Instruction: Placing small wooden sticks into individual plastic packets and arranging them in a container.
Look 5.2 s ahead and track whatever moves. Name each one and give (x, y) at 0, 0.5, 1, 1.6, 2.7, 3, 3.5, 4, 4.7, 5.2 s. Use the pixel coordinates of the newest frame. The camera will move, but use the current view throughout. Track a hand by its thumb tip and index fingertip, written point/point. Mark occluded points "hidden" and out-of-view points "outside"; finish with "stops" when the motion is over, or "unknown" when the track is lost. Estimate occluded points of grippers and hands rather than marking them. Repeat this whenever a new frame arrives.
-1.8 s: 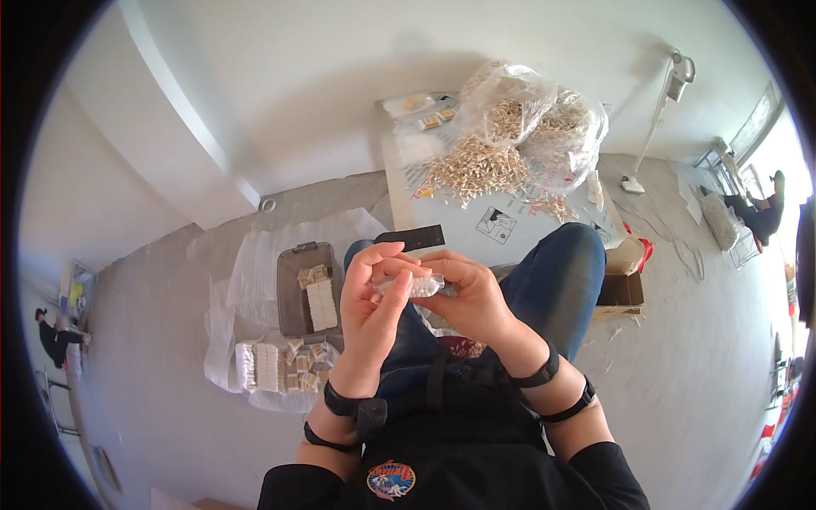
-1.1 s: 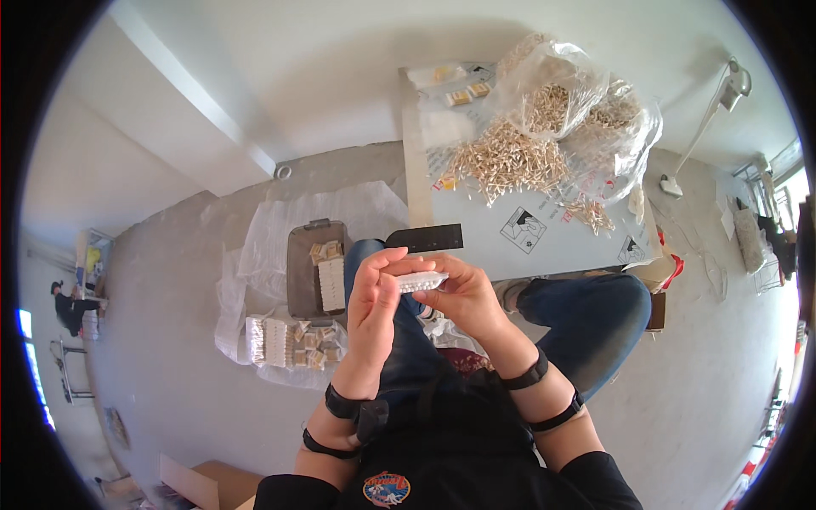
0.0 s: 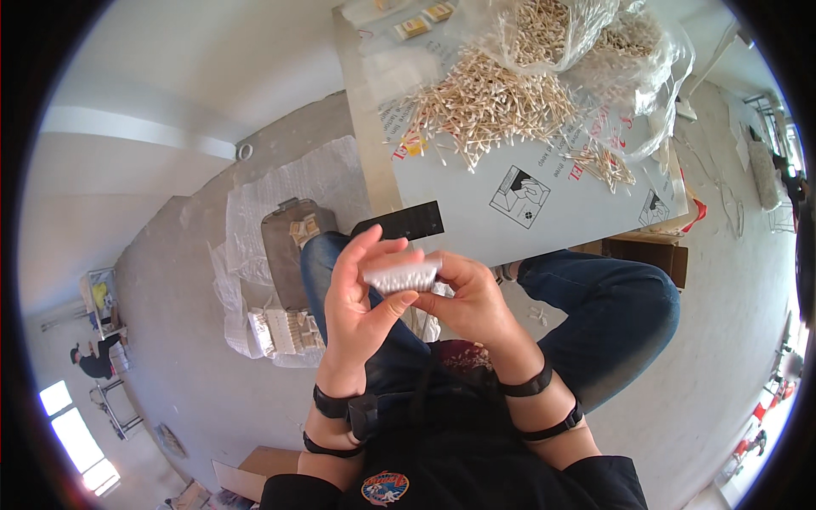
clear plastic packet of cotton swabs: (403, 275) (422, 254) (415, 291) (417, 299) (428, 240) (427, 244) (407, 246) (407, 273) (423, 309) (428, 312)
left hand: (418, 296)/(385, 234) (415, 280)/(399, 261) (426, 302)/(409, 285) (431, 309)/(413, 290) (407, 244)/(403, 243) (416, 251)/(427, 257) (392, 280)/(404, 285) (415, 302)/(397, 276) (431, 323)/(415, 298) (443, 332)/(430, 300)
right hand: (412, 299)/(404, 275) (433, 266)/(437, 227) (410, 295)/(408, 269) (411, 296)/(408, 269) (436, 250)/(439, 248) (433, 274)/(430, 269) (437, 250)/(435, 224) (403, 292)/(401, 266) (431, 316)/(423, 292) (437, 315)/(427, 292)

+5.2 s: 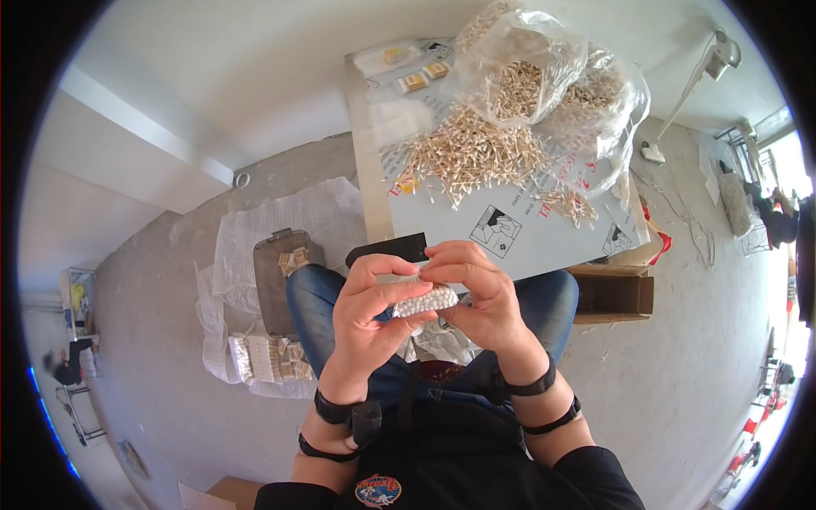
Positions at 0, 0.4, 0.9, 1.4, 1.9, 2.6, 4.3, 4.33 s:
clear plastic packet of cotton swabs: (423, 301) (425, 305) (426, 301) (424, 302) (422, 304) (409, 290) (427, 301) (427, 301)

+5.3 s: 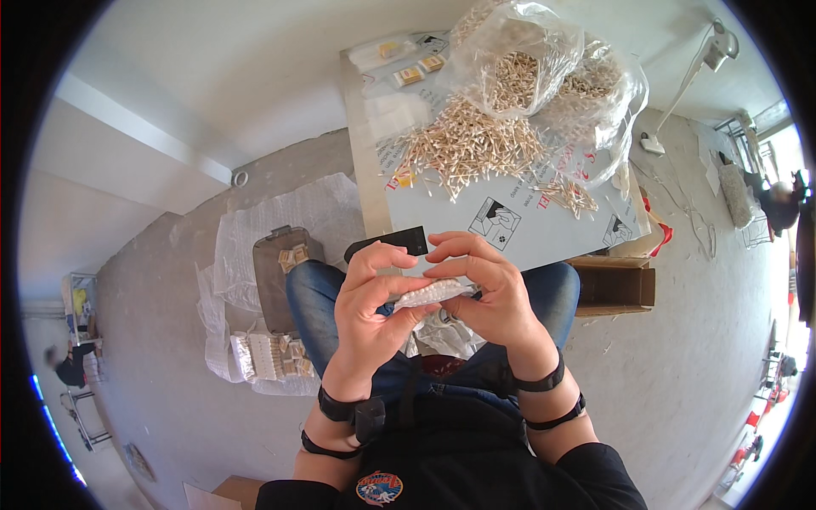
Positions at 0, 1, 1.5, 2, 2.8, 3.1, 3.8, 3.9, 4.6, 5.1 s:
clear plastic packet of cotton swabs: (433, 293) (424, 264) (420, 251) stops
left hand: (436, 307)/(426, 285) (433, 272)/(429, 259) (419, 254)/(416, 250) (415, 254)/(412, 251) (416, 255)/(413, 254) (411, 255)/(409, 253) stops
right hand: (441, 301)/(431, 278) (434, 267)/(431, 251) (425, 251)/(424, 246) (423, 251)/(423, 246) (422, 256)/(420, 250) (423, 253)/(421, 250) (426, 253)/(426, 245) stops

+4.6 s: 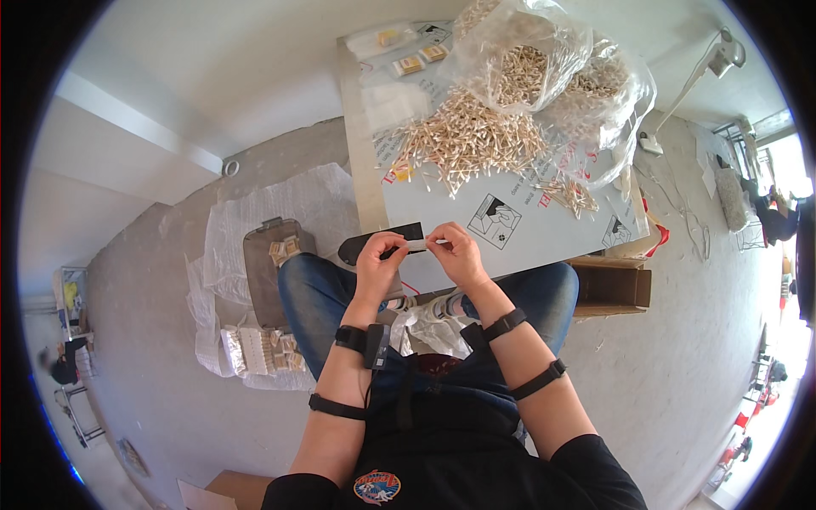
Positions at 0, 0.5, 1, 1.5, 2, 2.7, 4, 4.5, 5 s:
left hand: (403, 248)/(401, 246) (407, 248)/(404, 245) (408, 247)/(405, 244) (407, 248)/(404, 245) (422, 247)/(417, 244) (407, 249)/(402, 247) (415, 254)/(416, 249) stops

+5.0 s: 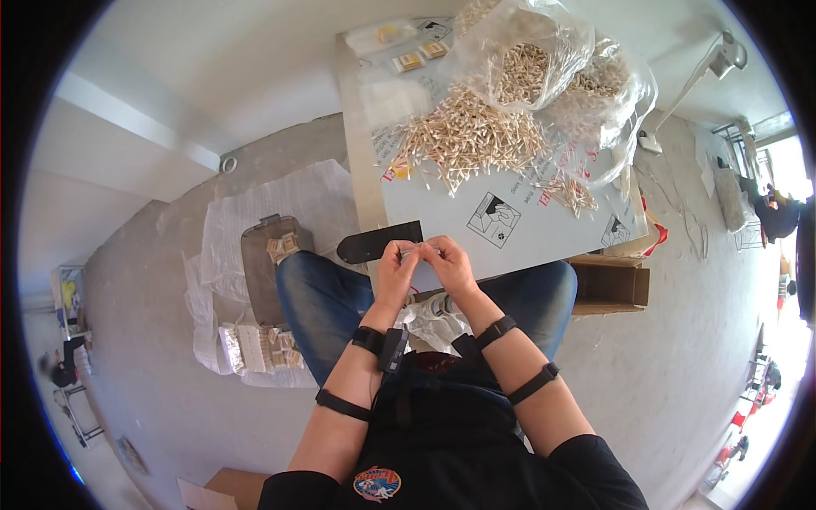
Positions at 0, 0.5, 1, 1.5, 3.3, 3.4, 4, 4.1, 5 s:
clear plastic packet of cotton swabs: (416, 251) (419, 250) (419, 247) (434, 261) (450, 296) (450, 296) (445, 291) (445, 291) (430, 266)
left hand: (415, 250)/(413, 249) (410, 249)/(413, 249) (409, 247)/(413, 247) (425, 278)/(418, 264) (425, 308)/(425, 289) (425, 309)/(425, 290) (428, 305)/(425, 285) (427, 304)/(424, 284) (411, 289)/(406, 271)
right hand: (420, 248)/(420, 248) (426, 245)/(422, 249) (427, 240)/(422, 245) (447, 256)/(440, 249) (469, 261)/(474, 268) (468, 263)/(473, 269) (466, 259)/(475, 266) (467, 257)/(476, 266) (461, 276)/(465, 252)

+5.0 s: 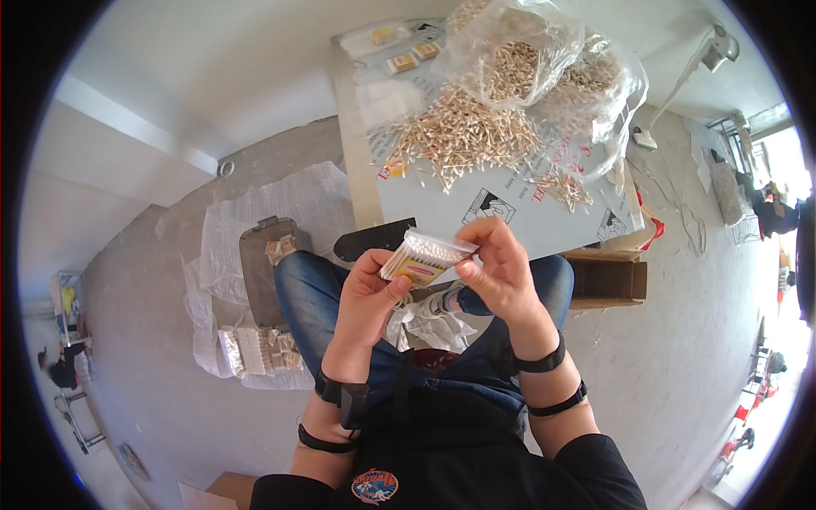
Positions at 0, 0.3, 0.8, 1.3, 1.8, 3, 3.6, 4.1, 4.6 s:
clear plastic packet of cotton swabs: (426, 258) (428, 276) (429, 295) (428, 293) (438, 265) (425, 291) (427, 296) (434, 272) (430, 274)
left hand: (407, 281)/(402, 264) (422, 286)/(408, 257) (427, 299)/(419, 275) (427, 296)/(423, 274) (425, 292)/(419, 274) (433, 304)/(424, 276) (441, 311)/(428, 283) (417, 288)/(404, 266) (413, 293)/(403, 269)
right hand: (455, 265)/(460, 243) (424, 287)/(424, 264) (430, 304)/(427, 279) (432, 303)/(430, 278) (445, 277)/(446, 248) (428, 294)/(430, 274) (430, 295)/(424, 276) (443, 287)/(448, 265) (440, 289)/(446, 262)

